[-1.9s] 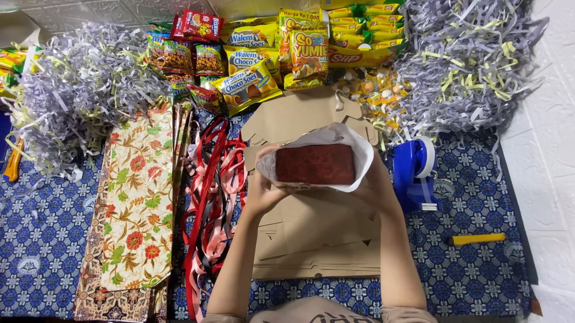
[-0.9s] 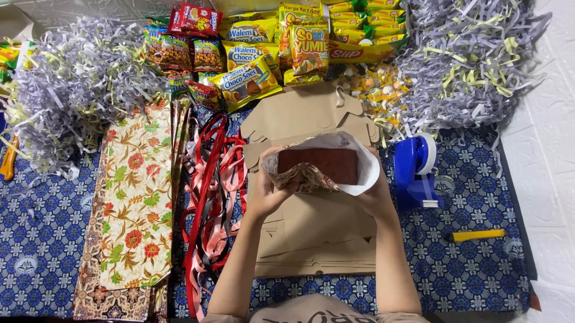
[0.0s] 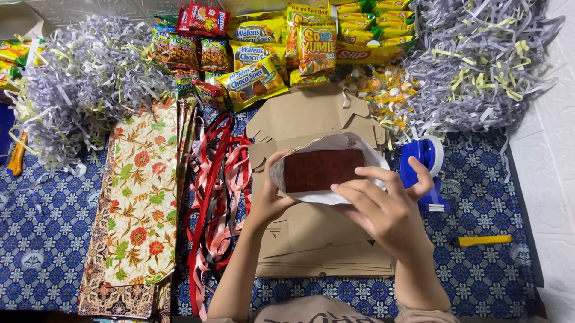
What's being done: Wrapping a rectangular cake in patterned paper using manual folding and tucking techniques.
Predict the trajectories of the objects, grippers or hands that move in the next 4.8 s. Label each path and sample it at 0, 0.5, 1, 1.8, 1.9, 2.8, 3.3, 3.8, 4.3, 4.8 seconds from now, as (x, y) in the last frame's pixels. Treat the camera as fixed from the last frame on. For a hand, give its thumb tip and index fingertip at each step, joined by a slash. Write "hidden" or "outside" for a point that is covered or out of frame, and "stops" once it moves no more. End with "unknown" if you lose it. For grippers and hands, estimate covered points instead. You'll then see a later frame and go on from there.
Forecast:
left hand: (309, 198)/(286, 153) (311, 201)/(289, 157) (311, 200)/(288, 156) (309, 197)/(288, 155) (309, 198)/(288, 154) (316, 192)/(288, 147) (313, 189)/(292, 169) (314, 191)/(302, 168) (313, 191)/(306, 171) (308, 191)/(295, 175)
right hand: (332, 202)/(338, 189) (333, 206)/(339, 215) (352, 211)/(355, 213) (376, 183)/(372, 158) (377, 182)/(373, 157) (341, 216)/(367, 167) (333, 202)/(366, 167) (346, 194)/(367, 169) (328, 208)/(362, 172) (307, 247)/(325, 210)

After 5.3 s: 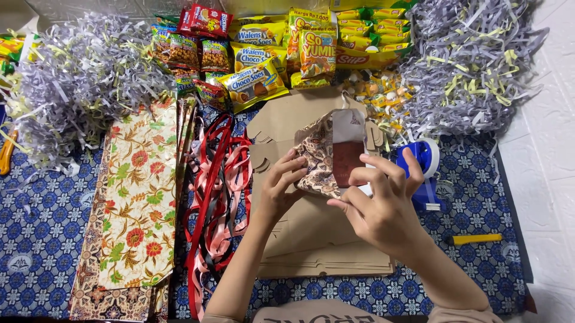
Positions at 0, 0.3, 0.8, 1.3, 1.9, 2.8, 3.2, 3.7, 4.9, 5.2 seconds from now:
dark red block in brown patterned wrapping paper: (330, 159) (329, 160) (326, 164) (323, 162) (329, 157) (324, 159) (324, 162) (321, 158) (325, 149) (327, 146)
left hand: (310, 185)/(307, 170) (309, 186)/(304, 170) (309, 188)/(302, 171) (311, 190)/(300, 172) (320, 195)/(292, 146) (327, 199)/(289, 172) (329, 199)/(292, 174) (326, 190)/(307, 177) (335, 195)/(330, 177) (337, 185)/(333, 183)
right hand: (327, 199)/(349, 198) (340, 167)/(355, 162) (322, 160)/(344, 160) (319, 152)/(344, 146) (340, 178)/(345, 167) (339, 177)/(334, 158) (327, 183)/(325, 154) (331, 153)/(343, 134) (336, 202)/(338, 164) (337, 195)/(337, 166)

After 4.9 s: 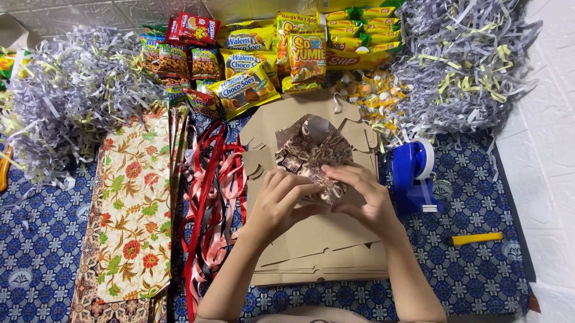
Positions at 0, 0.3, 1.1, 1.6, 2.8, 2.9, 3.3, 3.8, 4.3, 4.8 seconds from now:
dark red block in brown patterned wrapping paper: (314, 159) (315, 156) (314, 155) (316, 154) (323, 169) (325, 166) (328, 173) (336, 184) (331, 173) (323, 168)
left hand: (326, 205)/(319, 188) (326, 196)/(321, 194) (329, 190)/(318, 193) (331, 192)/(323, 187) (311, 207)/(277, 151) (313, 205)/(279, 159) (335, 203)/(299, 189) (327, 219)/(311, 198) (324, 205)/(321, 188) (305, 210)/(318, 173)
right hand: (326, 213)/(327, 174) (328, 205)/(327, 175) (329, 192)/(321, 179) (338, 183)/(335, 185) (359, 178)/(353, 183) (368, 179)/(356, 179) (327, 184)/(334, 153) (329, 159)/(333, 157) (340, 172)/(343, 154) (367, 188)/(344, 180)

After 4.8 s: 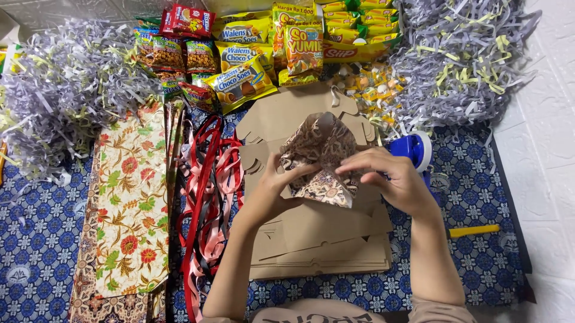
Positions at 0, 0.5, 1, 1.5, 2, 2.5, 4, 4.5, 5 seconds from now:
left hand: (303, 202)/(316, 165) (322, 207)/(312, 179) (331, 191)/(326, 190) (333, 190)/(327, 189) (329, 191)/(321, 182) (330, 191)/(324, 189) (303, 189)/(300, 182) (298, 184)/(299, 183) (307, 183)/(298, 182)
right hand: (364, 179)/(341, 171) (334, 190)/(327, 174) (334, 186)/(328, 179) (333, 187)/(327, 183) (332, 186)/(325, 182) (333, 185)/(325, 182) (348, 185)/(352, 185) (345, 181)/(349, 183) (344, 195)/(356, 166)

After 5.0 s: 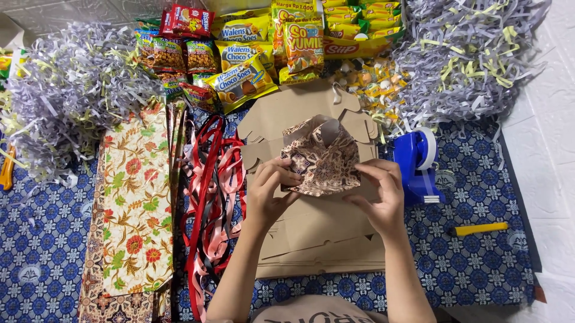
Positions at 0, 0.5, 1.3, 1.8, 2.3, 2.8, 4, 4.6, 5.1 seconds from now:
dark red block in brown patterned wrapping paper: (321, 158) (321, 160) (322, 164) (321, 168) (320, 172) (320, 175) (323, 173) stops
left hand: (307, 184)/(297, 183) (309, 187)/(298, 186) (291, 131)/(317, 130) (310, 153)/(312, 136) (312, 154)/(311, 141) (319, 166)/(318, 133) (332, 141)/(341, 117) (323, 137)/(327, 129) (325, 138)/(330, 126)
right hand: (344, 196)/(356, 166) (332, 199)/(345, 168) (340, 192)/(348, 167) (337, 201)/(346, 169) (340, 150)/(340, 130) (326, 156)/(330, 142) (327, 151)/(334, 136) (337, 144)/(336, 125) (337, 137)/(336, 126)

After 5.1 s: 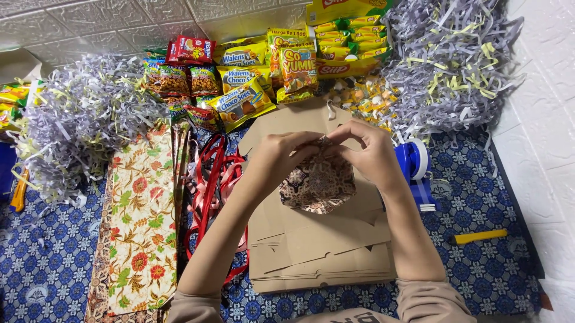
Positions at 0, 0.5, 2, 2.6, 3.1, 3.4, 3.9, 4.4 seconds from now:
left hand: (318, 148)/(322, 137) (324, 148)/(322, 137) (296, 163)/(302, 150) (300, 168)/(301, 157) (298, 166)/(299, 159) (297, 168)/(298, 159) (295, 168)/(296, 156) (297, 167)/(297, 154)
right hand: (329, 147)/(328, 137) (328, 151)/(331, 135) (343, 158)/(334, 153) (355, 168)/(335, 154) stops

